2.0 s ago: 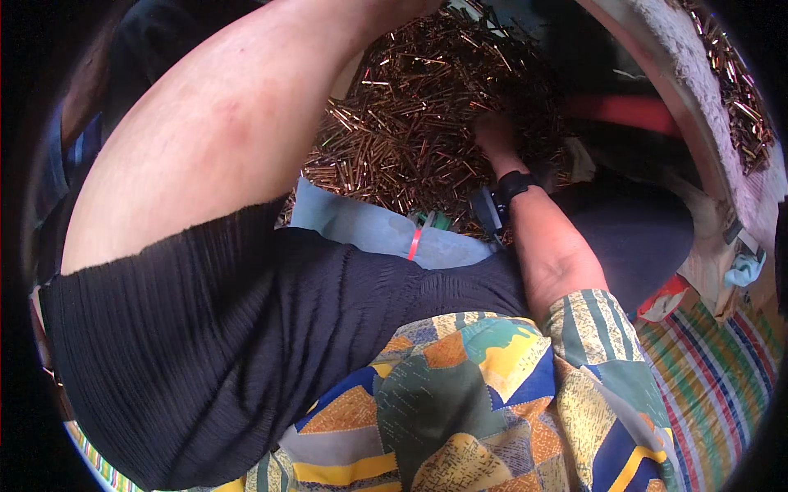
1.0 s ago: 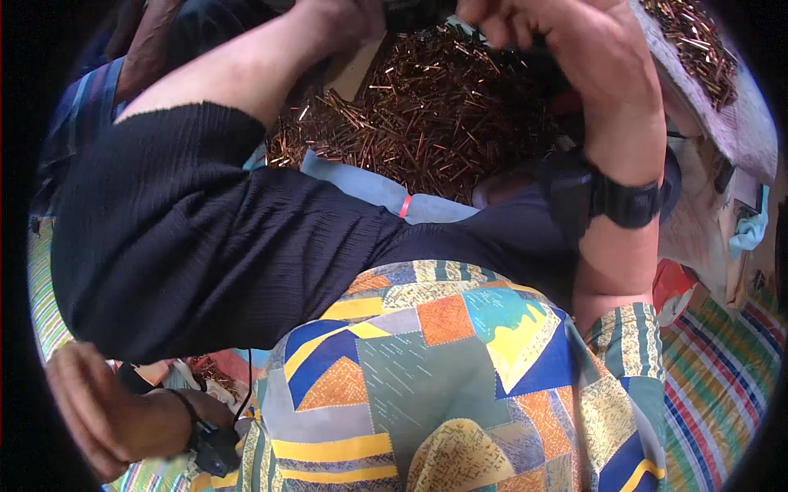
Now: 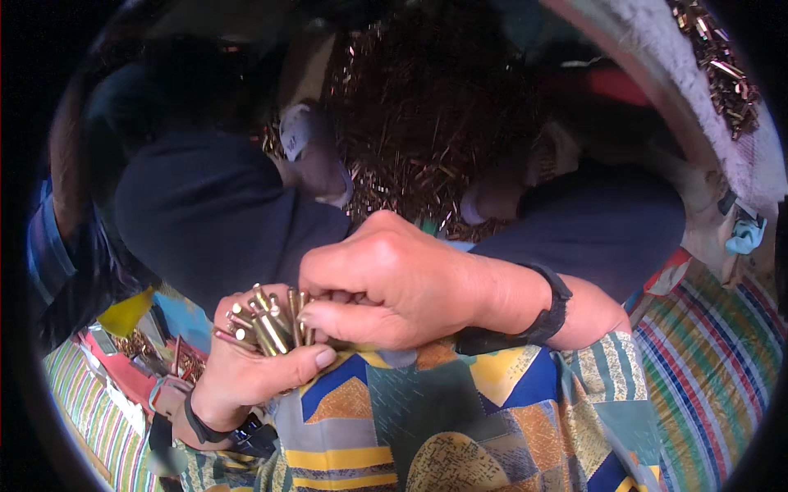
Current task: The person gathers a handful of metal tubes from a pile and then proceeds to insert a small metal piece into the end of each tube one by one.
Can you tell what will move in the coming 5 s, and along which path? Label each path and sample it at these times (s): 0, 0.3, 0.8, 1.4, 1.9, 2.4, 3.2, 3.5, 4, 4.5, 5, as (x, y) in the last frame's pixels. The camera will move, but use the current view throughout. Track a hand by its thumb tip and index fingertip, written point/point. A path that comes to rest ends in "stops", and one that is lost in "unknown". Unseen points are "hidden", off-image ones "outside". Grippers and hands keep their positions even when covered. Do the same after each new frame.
bundle of brass bolts: (265, 325) (286, 158) (421, 21) (368, 7) (371, 13) (362, 32) (340, 52) (418, 111) (439, 136) (434, 134) (429, 133)
long brass bolt: hidden (424, 217) (548, 36) outside outside (504, 50) (464, 48) (501, 129) (512, 164) stops
metal sleeve tube: hidden hidden hidden hidden outside (602, 33) (460, 49) (498, 129) (505, 163) stops
left hand: (334, 347)/(317, 328) (373, 202)/(374, 181) (488, 40)/(490, 45) (430, 5)/(434, 15) (436, 10)/(439, 21) (441, 45)/(442, 48) (407, 56)/(414, 56) (464, 127)/(466, 130) (477, 157)/(481, 161) stops
right hand: (320, 311)/(336, 299) (476, 167)/(462, 168) (631, 34)/(615, 24) outside/(671, 3) outside (636, 28)/(624, 27) outside outside (558, 167)/(555, 152) (562, 171)/(559, 158) (558, 175)/(572, 152)

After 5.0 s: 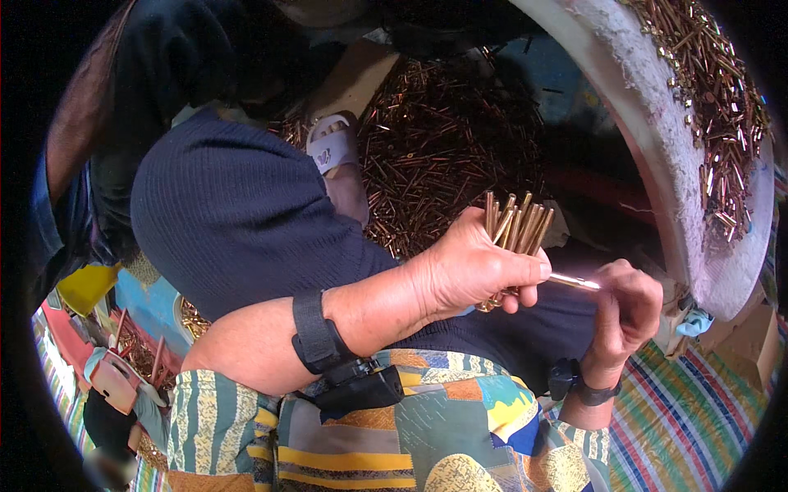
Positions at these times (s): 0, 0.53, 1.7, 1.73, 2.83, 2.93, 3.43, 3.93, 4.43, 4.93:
bundle of brass bolts: (516, 230) (519, 237) (508, 238) (508, 238) (486, 236) (488, 238) (489, 241) (510, 250) (506, 237) (511, 240)
long brass bolt: (571, 282) (565, 284) (554, 288) (554, 288) (533, 279) (534, 283) (532, 285) (545, 299) (561, 283) (563, 291)
metal sleeve tube: (569, 280) (562, 283) (554, 285) (554, 285) (534, 278) (536, 280) (535, 283) (547, 299) (561, 286) (563, 293)
small brass cone nut: hidden (592, 291) (579, 296) (579, 296) (555, 288) (554, 291) (564, 290) (575, 288) (587, 286) (586, 298)
left hand: (552, 267)/(546, 270) (547, 274)/(541, 276) (538, 273)/(530, 276) (537, 273)/(529, 276) (519, 267)/(511, 269) (520, 269)/(512, 274) (521, 273)/(511, 274) (535, 286)/(527, 287) (540, 273)/(533, 271) (545, 274)/(537, 273)
right hand: (596, 290)/(616, 282) (588, 291)/(589, 293) (572, 299)/(573, 297) (572, 298)/(573, 296) (553, 287)/(549, 297) (555, 287)/(551, 300) (550, 285)/(552, 297) (570, 293)/(565, 307) (585, 289)/(589, 282) (582, 299)/(580, 303)

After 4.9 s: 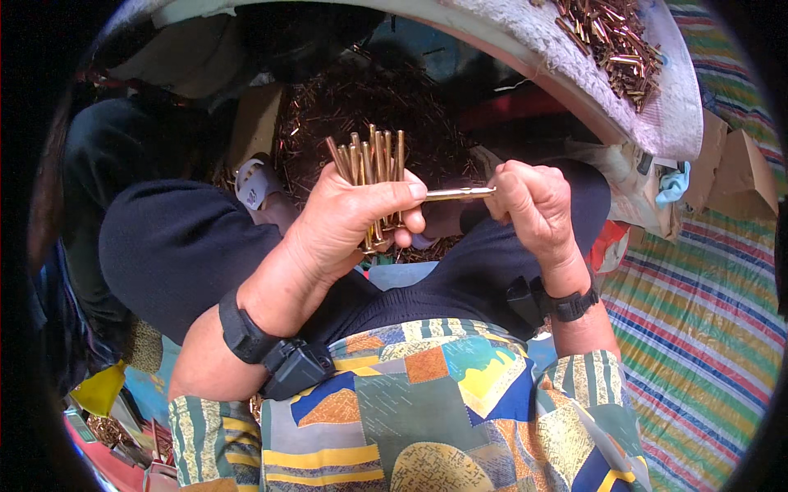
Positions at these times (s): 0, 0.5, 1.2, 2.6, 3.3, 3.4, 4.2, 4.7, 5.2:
bundle of brass bolts: (372, 170) (376, 151) (391, 133) (355, 85) (307, 72) (303, 70) (322, 60) (331, 67) hidden
long brass bolt: (458, 193) (460, 174) hidden hidden hidden hidden hidden hidden hidden
metal sleeve tube: (454, 193) (456, 174) hidden hidden hidden hidden hidden hidden hidden
long brass bolt: hidden hidden (472, 127) (463, 74) (422, 50) (416, 48) (442, 48) (450, 68) (450, 85)
metal sleeve tube: hidden hidden hidden (465, 72) (417, 52) (411, 50) (437, 49) (446, 70) hidden
small brass cone nut: hidden hidden hidden hidden hidden hidden (485, 39) (492, 65) (487, 84)
long brass bolt: hidden hidden (466, 119) (453, 60) (400, 25) (393, 25) (422, 21) (434, 36) hidden
left hand: (420, 183)/(420, 189) (426, 166)/(423, 165) (447, 149)/(444, 149) (425, 83)/(420, 93) (366, 54)/(371, 60) (362, 53)/(367, 59) (387, 42)/(390, 55) (402, 60)/(406, 64) unknown
right hand: (487, 192)/(493, 200) (490, 156)/(503, 179) (491, 106)/(486, 99) (517, 43)/(502, 50) outside outside (494, 45)/(488, 33) (499, 54)/(495, 37) (502, 75)/(501, 112)

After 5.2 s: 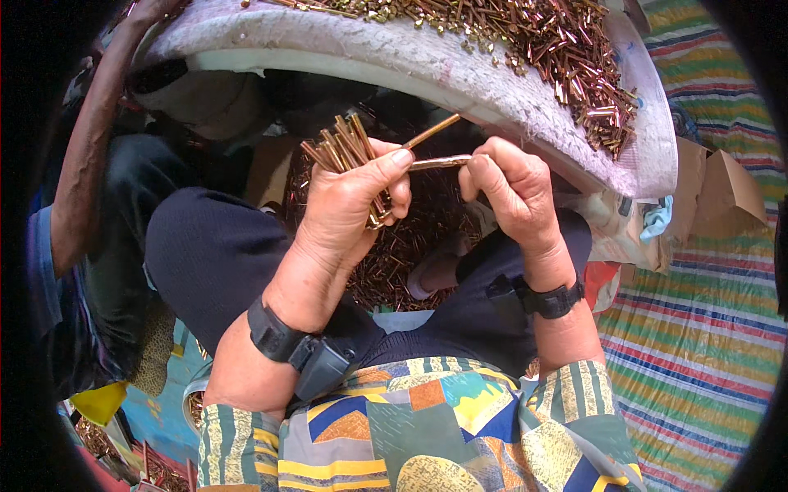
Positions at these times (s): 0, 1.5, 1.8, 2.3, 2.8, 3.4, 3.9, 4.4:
bundle of brass bolts: hidden (388, 184) (381, 176) (376, 168) (374, 164) (369, 162) (347, 154) (338, 147)
long brass bolt: hidden (458, 194) (459, 172) (458, 161) (456, 154) (454, 152) (435, 132) (427, 118)
metal sleeve tube: hidden hidden hidden (552, 106) (531, 115) (511, 120) (440, 127) (425, 120)
right hand: (480, 152)/(480, 182) (483, 182)/(475, 187) (560, 97)/(555, 95) (555, 126)/(562, 128) (542, 124)/(522, 107) (506, 120)/(492, 118) (433, 137)/(430, 139) (477, 37)/(479, 37)

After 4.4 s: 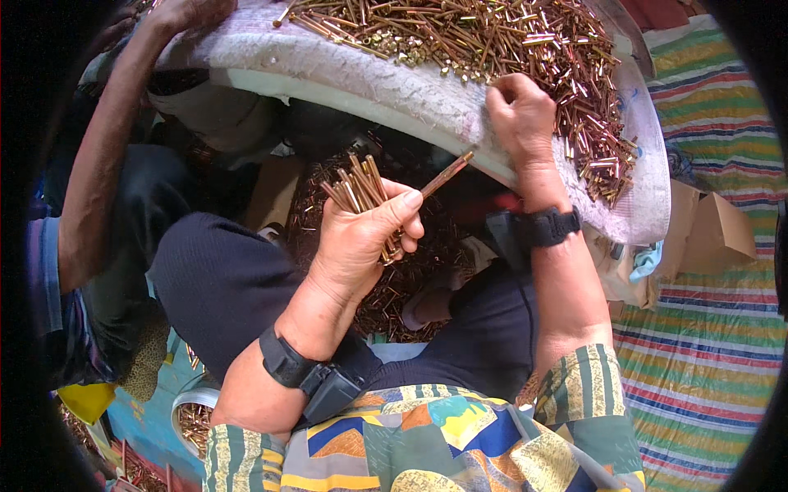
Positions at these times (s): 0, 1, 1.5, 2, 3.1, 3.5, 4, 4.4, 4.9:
bundle of brass bolts: (361, 194) (392, 204) (396, 208) (394, 210) (422, 233) (398, 220) (394, 210) stops
long brass bolt: (446, 176) (472, 209) (474, 220) (473, 226) hidden hidden hidden hidden hidden
metal sleeve tube: (443, 177) (470, 210) (472, 222) (470, 227) hidden hidden hidden hidden hidden
small brass cone nut: hidden (500, 197) (500, 211) (503, 218) hidden hidden hidden hidden hidden
metal sleeve tube: hidden hidden hidden hidden hidden hidden hidden (533, 187) (522, 200)
left hand: (415, 194)/(416, 198) (445, 216)/(437, 218) (446, 225)/(441, 225) (446, 233)/(436, 234) (446, 269)/(454, 256) (446, 232)/(440, 235) (444, 224)/(440, 226) (446, 227)/(441, 232) (444, 232)/(438, 232)
right hand: (494, 88)/(496, 87) (508, 191)/(509, 161) (501, 200)/(500, 209) (512, 200)/(504, 215) (453, 222)/(456, 220) (501, 194)/(490, 199) (552, 130)/(560, 134) (561, 182)/(555, 175) (554, 187)/(543, 183)

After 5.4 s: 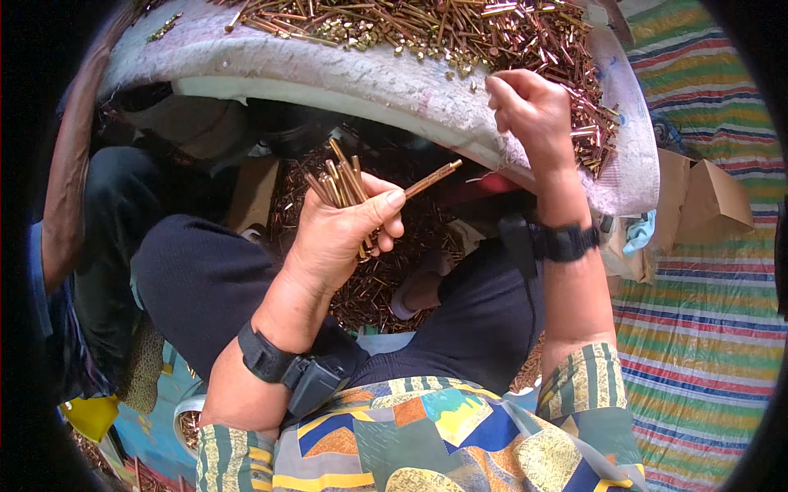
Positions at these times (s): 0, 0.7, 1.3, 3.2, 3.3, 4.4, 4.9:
bundle of brass bolts: (342, 188) (346, 188) (353, 195) (378, 208) (382, 210) (386, 192) (371, 186)
long brass bolt: (432, 178) (435, 185) (441, 202) hidden hidden hidden hidden
metal sleeve tube: (430, 180) (432, 186) (438, 204) hidden hidden hidden hidden
small brass cone nut: hidden (465, 168) (467, 192) hidden hidden hidden hidden
long brass bolt: hidden hidden hidden hidden hidden (463, 182) (450, 166)
long brass bolt: hidden hidden hidden hidden hidden (446, 198) (429, 186)
left hand: (400, 193)/(397, 195) (405, 200)/(403, 200) (413, 210)/(407, 212) (424, 235)/(418, 231) (426, 241)/(419, 236) (431, 195)/(429, 198) (415, 182)/(415, 192)
right hand: (489, 80)/(488, 86) (471, 174)/(462, 158) (469, 173)/(479, 199) (457, 205)/(462, 216) (455, 202)/(454, 208) (533, 125)/(528, 126) (513, 112)/(510, 104)

